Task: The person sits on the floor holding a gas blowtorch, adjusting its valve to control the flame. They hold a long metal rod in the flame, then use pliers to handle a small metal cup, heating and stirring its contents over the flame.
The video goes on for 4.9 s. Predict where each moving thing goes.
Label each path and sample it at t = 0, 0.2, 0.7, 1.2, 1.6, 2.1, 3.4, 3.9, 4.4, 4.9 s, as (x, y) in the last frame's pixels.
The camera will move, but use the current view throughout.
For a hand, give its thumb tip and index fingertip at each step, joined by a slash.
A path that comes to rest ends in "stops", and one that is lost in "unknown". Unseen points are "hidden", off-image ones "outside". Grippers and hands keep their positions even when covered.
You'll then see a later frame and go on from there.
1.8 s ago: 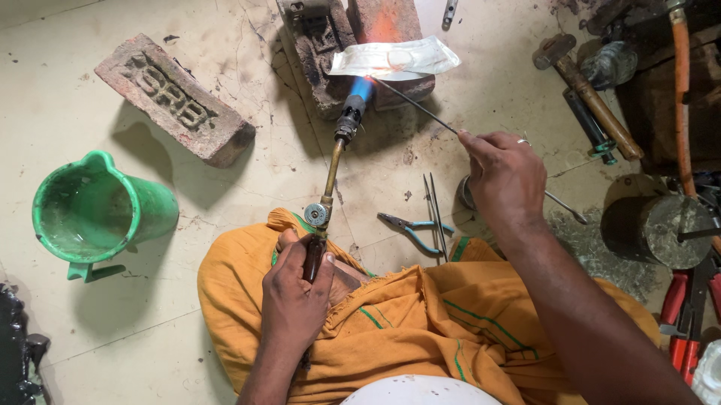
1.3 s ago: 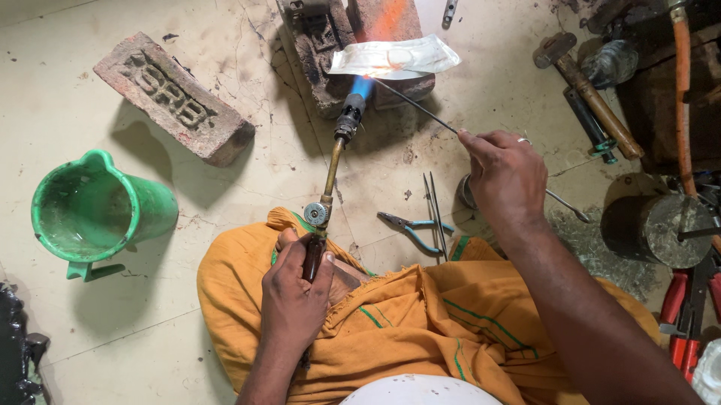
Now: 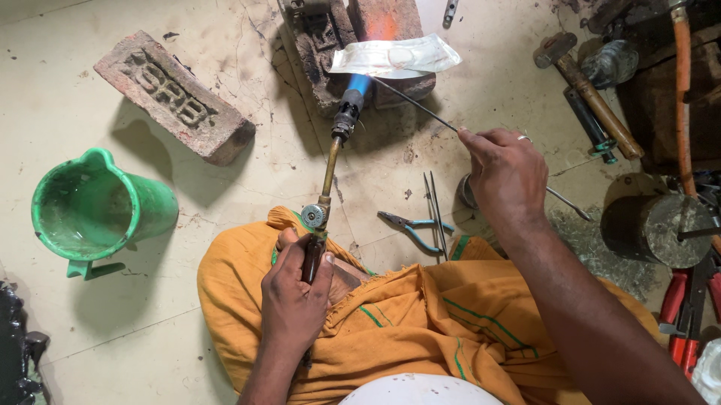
gas blowtorch: (328, 183) (323, 188) (302, 192) (301, 192) (299, 192) (346, 196) (238, 228) (239, 233) (246, 229) (240, 229)
long metal rod with loop end: (479, 145) (478, 145) (475, 146) (466, 150) (411, 203) (415, 238) stops
metal tweezers: (436, 214) (436, 214) (436, 214) (436, 214) (436, 214) (436, 214) (420, 142) (416, 118) (417, 128) (435, 81)
curved silver sheet: (397, 55) (397, 55) (397, 55) (397, 55) (397, 55) (397, 55) (397, 55) (397, 55) (377, 93) (387, 77)
left hand: (328, 255)/(317, 241) (326, 255)/(314, 238) (309, 266)/(302, 250) (309, 266)/(302, 251) (304, 270)/(294, 258) (340, 276)/(321, 250) (246, 285)/(237, 267) (259, 282)/(247, 268) (254, 289)/(248, 271) (250, 292)/(246, 276)
right hand: (475, 149)/(460, 134) (475, 150)/(459, 134) (472, 151)/(457, 135) (461, 155)/(451, 140) (428, 231)/(418, 200) (390, 265)/(394, 225) (428, 160)/(422, 149) (418, 127)/(413, 118) (429, 141)/(422, 132) (462, 77)/(448, 70)

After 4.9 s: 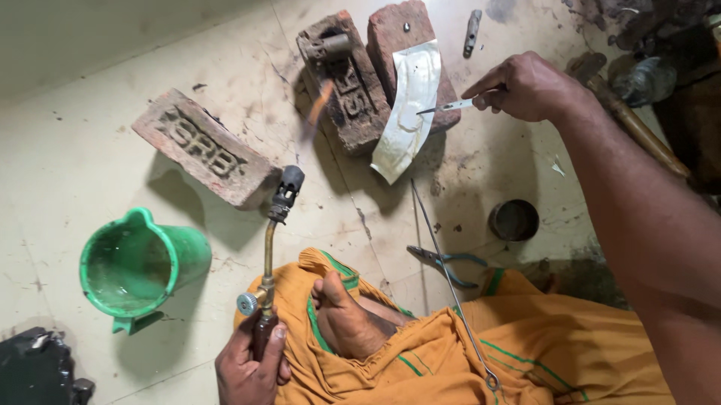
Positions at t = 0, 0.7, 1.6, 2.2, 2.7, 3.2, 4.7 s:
gas blowtorch: (268, 266) (266, 258) (252, 243) (270, 243) (276, 248) (276, 250) (281, 246)
metal tweezers: (456, 106) (501, 112) (527, 220) (526, 212) (458, 164) (456, 159) (414, 191)
left hand: (281, 329)/(276, 313) (278, 323)/(275, 305) (264, 310)/(261, 296) (280, 311)/(279, 300) (286, 316)/(282, 304) (286, 317)/(281, 302) (291, 315)/(287, 298)
right hand: (484, 100)/(468, 94) (535, 123)/(535, 112) (529, 224)/(527, 215) (542, 221)/(539, 205) (477, 166)/(472, 159) (477, 162)/(472, 155) (416, 190)/(420, 195)

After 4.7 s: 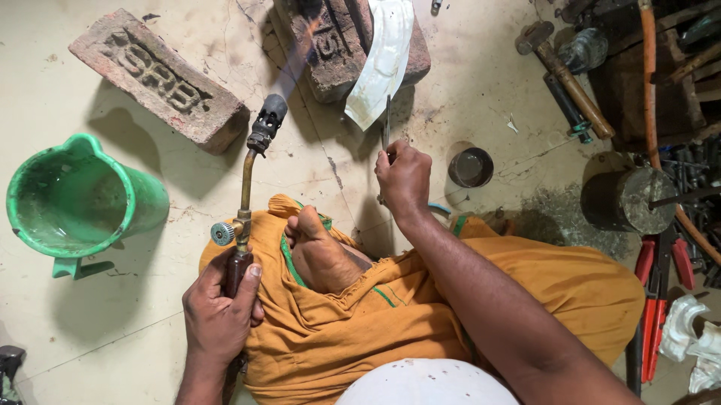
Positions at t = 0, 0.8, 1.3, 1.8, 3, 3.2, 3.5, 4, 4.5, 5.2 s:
gas blowtorch: (246, 199) (243, 199) (248, 195) (305, 188) (267, 210) (256, 222) (283, 216) (294, 213) (290, 212) (296, 201)
metal tweezers: (385, 135) (386, 134) (481, 219) (530, 178) (588, 164) (588, 164) (588, 164) (588, 164) (588, 164) hidden
blue-handled pliers: (439, 208) (439, 208) (439, 208) (439, 208) (407, 211) (434, 208) (540, 195) (540, 172) (545, 175) (571, 128)
small dark metal cup: (471, 168) (471, 168) (471, 168) (471, 168) (471, 168) (471, 168) (471, 168) (465, 168) (461, 164) (438, 95)
left hand: (257, 268)/(252, 253) (253, 269)/(250, 254) (256, 265)/(247, 253) (301, 260)/(291, 238) (262, 270)/(233, 215) (252, 263)/(231, 234) (273, 244)/(255, 244) (283, 234)/(266, 231) (274, 235)/(272, 231) (274, 224)/(279, 212)
right hand: (382, 150)/(384, 156) (377, 150)/(379, 151) (463, 223)/(466, 212) (498, 201)/(505, 177) (404, 216)/(402, 211) (418, 217)/(426, 214) (498, 197)/(508, 192) (504, 188)/(515, 176) (500, 176)/(510, 174) (471, 134)/(485, 147)

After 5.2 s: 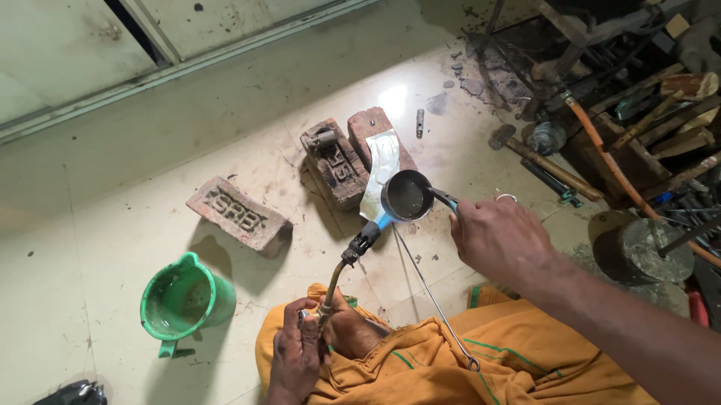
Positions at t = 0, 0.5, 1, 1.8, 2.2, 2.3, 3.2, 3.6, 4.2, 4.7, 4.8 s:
gas blowtorch: (330, 295) (327, 296) (329, 296) (330, 298) (332, 298) (332, 298) (336, 297) (343, 298) (348, 299) stops
blue-handled pliers: (449, 202) (461, 203) (463, 203) (467, 210) (468, 207) (470, 205) (473, 212) (468, 211) (470, 199) (467, 214) (474, 206)
small dark metal cup: (407, 196) (414, 201) (416, 201) (418, 199) (421, 199) (422, 198) (423, 207) (422, 215) (432, 204) (426, 217) (436, 210)
left hand: (312, 315)/(318, 307) (308, 317)/(316, 310) (310, 319)/(318, 308) (311, 319)/(318, 309) (315, 319)/(321, 309) (315, 319)/(321, 309) (319, 317)/(326, 308) (328, 314)/(332, 308) (333, 314)/(335, 306) (337, 317)/(337, 311) (337, 316)/(338, 312)
right hand: (455, 218)/(472, 226) (459, 225)/(478, 231) (464, 227)/(483, 232) (469, 225)/(484, 232) (470, 223)/(486, 229) (469, 223)/(486, 228) (475, 226)/(494, 234) (477, 223)/(496, 229) stops

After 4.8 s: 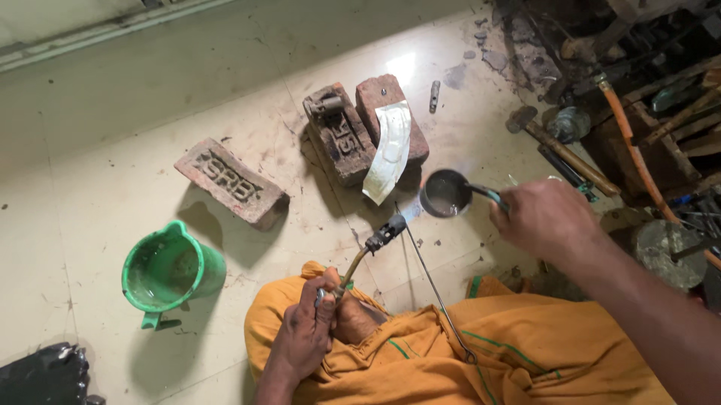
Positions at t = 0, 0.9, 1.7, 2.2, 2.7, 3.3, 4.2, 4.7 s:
blue-handled pliers: (491, 195) (480, 181) (481, 189) (478, 197) (470, 197) (482, 182) (487, 200) (488, 193)
small dark metal cup: (446, 194) (437, 187) (432, 192) (430, 198) (427, 199) (439, 184) (443, 199) (438, 190)
right hand: (489, 209)/(509, 214) (488, 203)/(511, 209) (480, 204)/(495, 206) (481, 203)/(493, 206) (480, 213)/(500, 221) (484, 204)/(504, 209) (488, 214)/(503, 220) (489, 204)/(508, 209)

